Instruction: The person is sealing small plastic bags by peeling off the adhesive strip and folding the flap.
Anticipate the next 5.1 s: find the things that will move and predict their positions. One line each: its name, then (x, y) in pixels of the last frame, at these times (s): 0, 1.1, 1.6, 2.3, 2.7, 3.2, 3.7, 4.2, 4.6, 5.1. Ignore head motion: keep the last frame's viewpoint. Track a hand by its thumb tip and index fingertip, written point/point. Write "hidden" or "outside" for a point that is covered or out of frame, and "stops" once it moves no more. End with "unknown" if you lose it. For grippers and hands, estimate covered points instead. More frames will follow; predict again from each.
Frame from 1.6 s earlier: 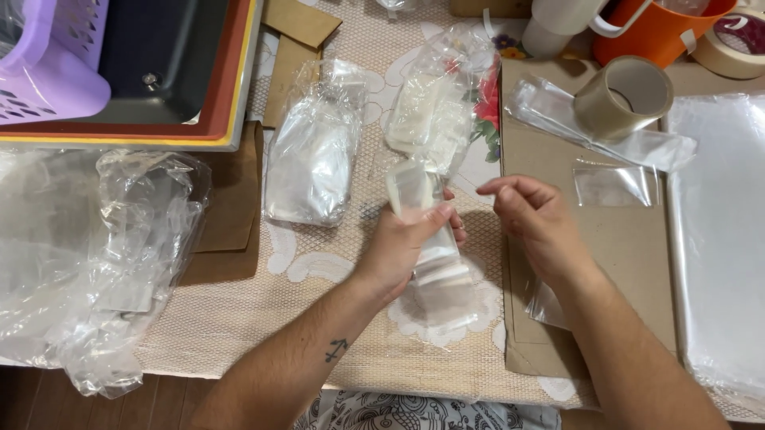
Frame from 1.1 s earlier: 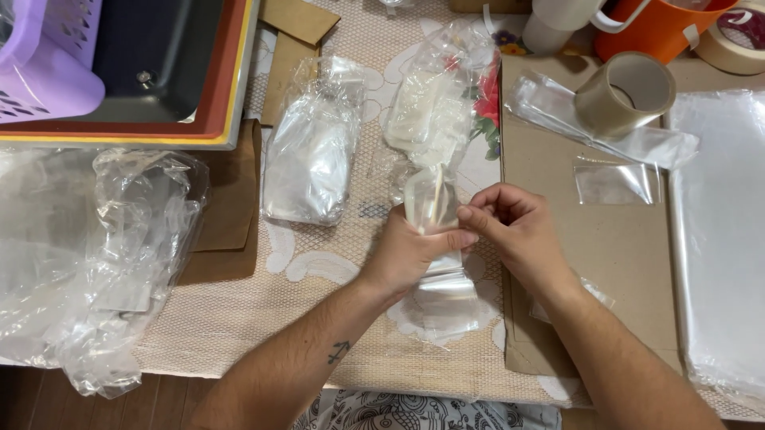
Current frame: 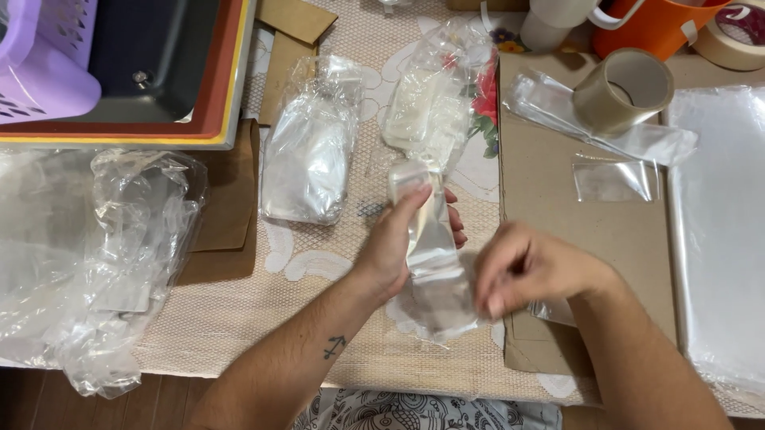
left hand: (423, 188)/(449, 202) (465, 216)/(462, 207) (432, 193)/(449, 196) (438, 199)/(447, 196) (470, 238)/(462, 218) (464, 216)/(457, 203) (442, 201)/(450, 204) (468, 227)/(462, 207) (431, 192)/(445, 192) (473, 231)/(465, 204)
right hand: (477, 328)/(473, 317) (476, 189)/(477, 187) (502, 341)/(479, 322) (510, 302)/(495, 289) (452, 202)/(459, 206) (479, 195)/(486, 220) (480, 337)/(477, 331) (449, 205)/(458, 201) (460, 342)/(455, 335) (457, 210)/(464, 194)

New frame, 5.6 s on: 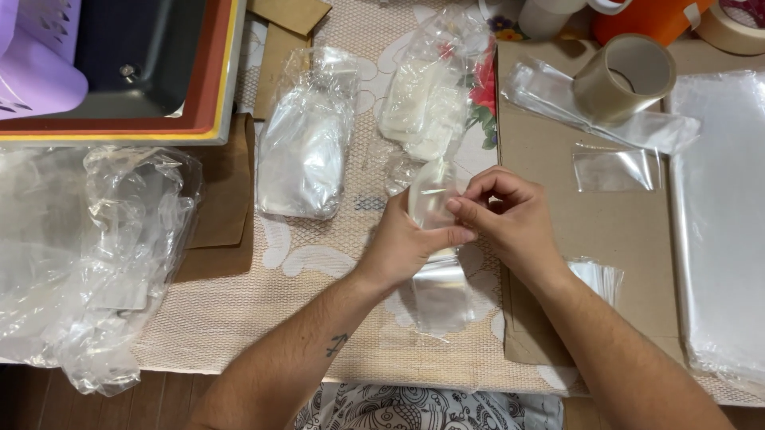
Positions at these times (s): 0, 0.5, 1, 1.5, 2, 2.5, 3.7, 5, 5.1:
stack of long clear plastic bags: (438, 245) (408, 226) (406, 214) (355, 188) (434, 243) (422, 236) (410, 228) (405, 220) (405, 218)
left hand: (473, 245)/(463, 206) (412, 163)/(425, 168) (407, 156)/(422, 155) (324, 123)/(335, 114) (469, 227)/(460, 197) (417, 170)/(436, 179) (406, 169)/(420, 165) (400, 166)/(414, 161) (401, 165)/(414, 159)
right hand: (450, 200)/(463, 201) (449, 271)/(453, 276) (412, 244)/(411, 249) (455, 273)/(447, 281) (455, 208)/(463, 182) (462, 257)/(458, 257) (464, 312)/(456, 314) (460, 303)/(454, 301) (459, 308)/(450, 298)

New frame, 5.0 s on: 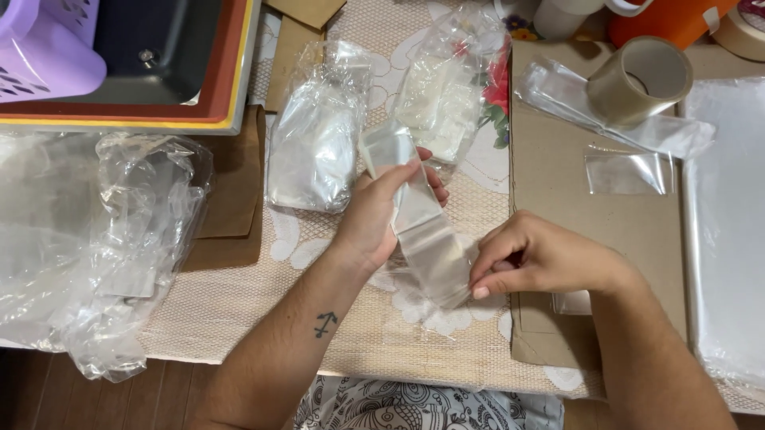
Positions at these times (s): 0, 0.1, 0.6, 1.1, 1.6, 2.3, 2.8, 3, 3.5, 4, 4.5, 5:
stack of long clear plastic bags: (416, 215) (415, 213) (441, 237) (423, 226) (442, 237) (428, 224) (427, 221) (427, 225) (444, 237) (436, 232) (443, 237) (444, 236)
left hand: (412, 160)/(426, 156) (413, 159)/(425, 154) (477, 232)/(468, 204) (426, 171)/(436, 167) (476, 232)/(465, 204) (433, 176)/(442, 170) (435, 177)/(442, 170) (440, 180)/(444, 171) (480, 229)/(469, 195) (447, 188)/(448, 181) (481, 221)/(470, 194) (484, 209)/(475, 195)
right hand: (470, 300)/(464, 297) (469, 304)/(460, 294) (460, 193)/(466, 182) (464, 320)/(461, 310) (457, 194)/(463, 196) (455, 292)/(457, 286) (468, 279)/(461, 281) (478, 295)/(476, 289) (463, 189)/(466, 195) (475, 219)/(478, 226) (455, 201)/(461, 199) (467, 183)/(468, 189)

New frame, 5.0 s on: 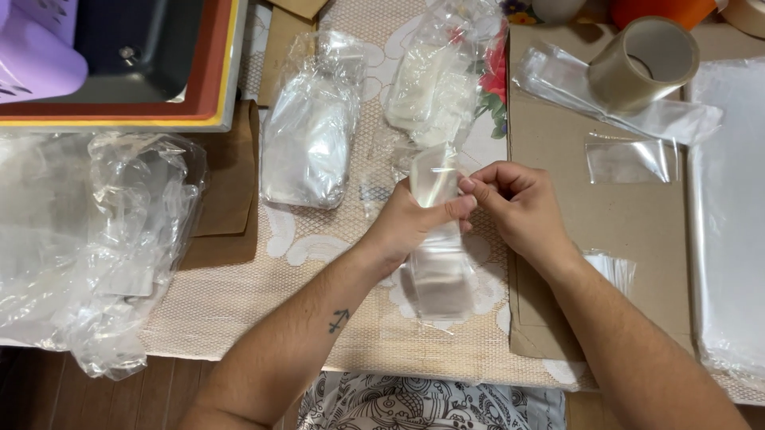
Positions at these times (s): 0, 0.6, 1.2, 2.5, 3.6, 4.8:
stack of long clear plastic bags: (438, 233) (431, 222) (348, 182) (317, 204) (413, 249) (370, 213)
left hand: (477, 205)/(468, 190) (448, 185)/(460, 174) (373, 155)/(396, 137) (338, 184)/(357, 162) (451, 243)/(447, 205) (354, 166)/(378, 163)
right hand: (460, 179)/(461, 184) (474, 259)/(473, 251) (430, 229)/(438, 197) (597, 212)/(617, 169) (432, 193)/(443, 195) (395, 259)/(381, 256)

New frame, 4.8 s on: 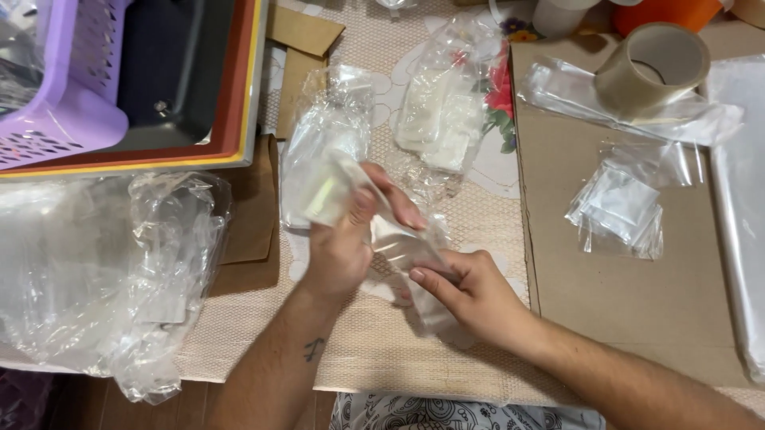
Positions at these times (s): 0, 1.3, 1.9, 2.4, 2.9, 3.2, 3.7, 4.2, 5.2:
stack of long clear plastic bags: (385, 233) (418, 250) (428, 261) (427, 255) (430, 257) (427, 255) stops
left hand: (365, 190)/(389, 185) (416, 193)/(431, 192) (449, 220)/(450, 209) (424, 192)/(450, 202) (456, 230)/(451, 205) (459, 228)/(451, 205) (450, 220)/(447, 196) (417, 185)/(432, 192) (436, 204)/(442, 196)
right hand: (412, 277)/(398, 274) (436, 254)/(430, 246) (440, 233)/(461, 200) (458, 221)/(455, 231) (448, 214)/(457, 193) (450, 210)/(452, 204) (454, 211)/(457, 191) (461, 231)/(460, 227) (281, 285)/(273, 275)

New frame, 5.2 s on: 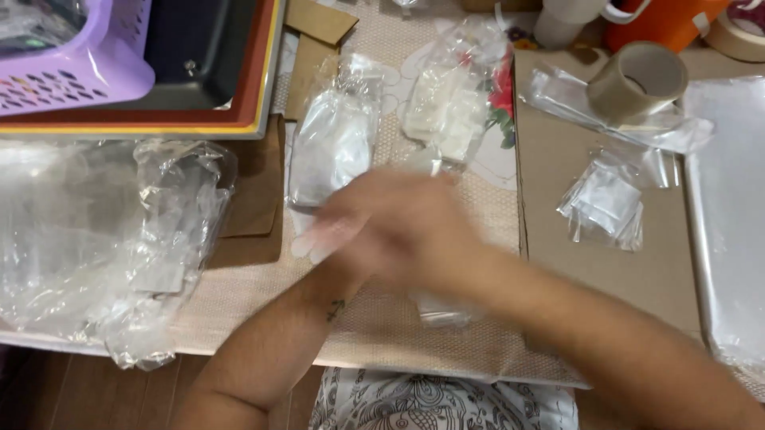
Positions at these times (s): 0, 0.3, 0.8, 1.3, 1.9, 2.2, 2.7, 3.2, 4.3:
left hand: (448, 184)/(453, 179) (465, 205)/(460, 184) (436, 173)/(449, 176) (465, 209)/(458, 184) (446, 186)/(451, 180) (463, 216)/(457, 187) (435, 176)/(447, 174) (438, 184)/(444, 175) (462, 196)/(453, 181)
right hand: (318, 233)/(311, 223) (457, 185)/(468, 172) (476, 290)/(472, 284) (451, 179)/(457, 177) (475, 276)/(464, 280) (447, 195)/(456, 179) (458, 280)/(458, 272) (456, 257)/(453, 256) (451, 178)/(456, 185)

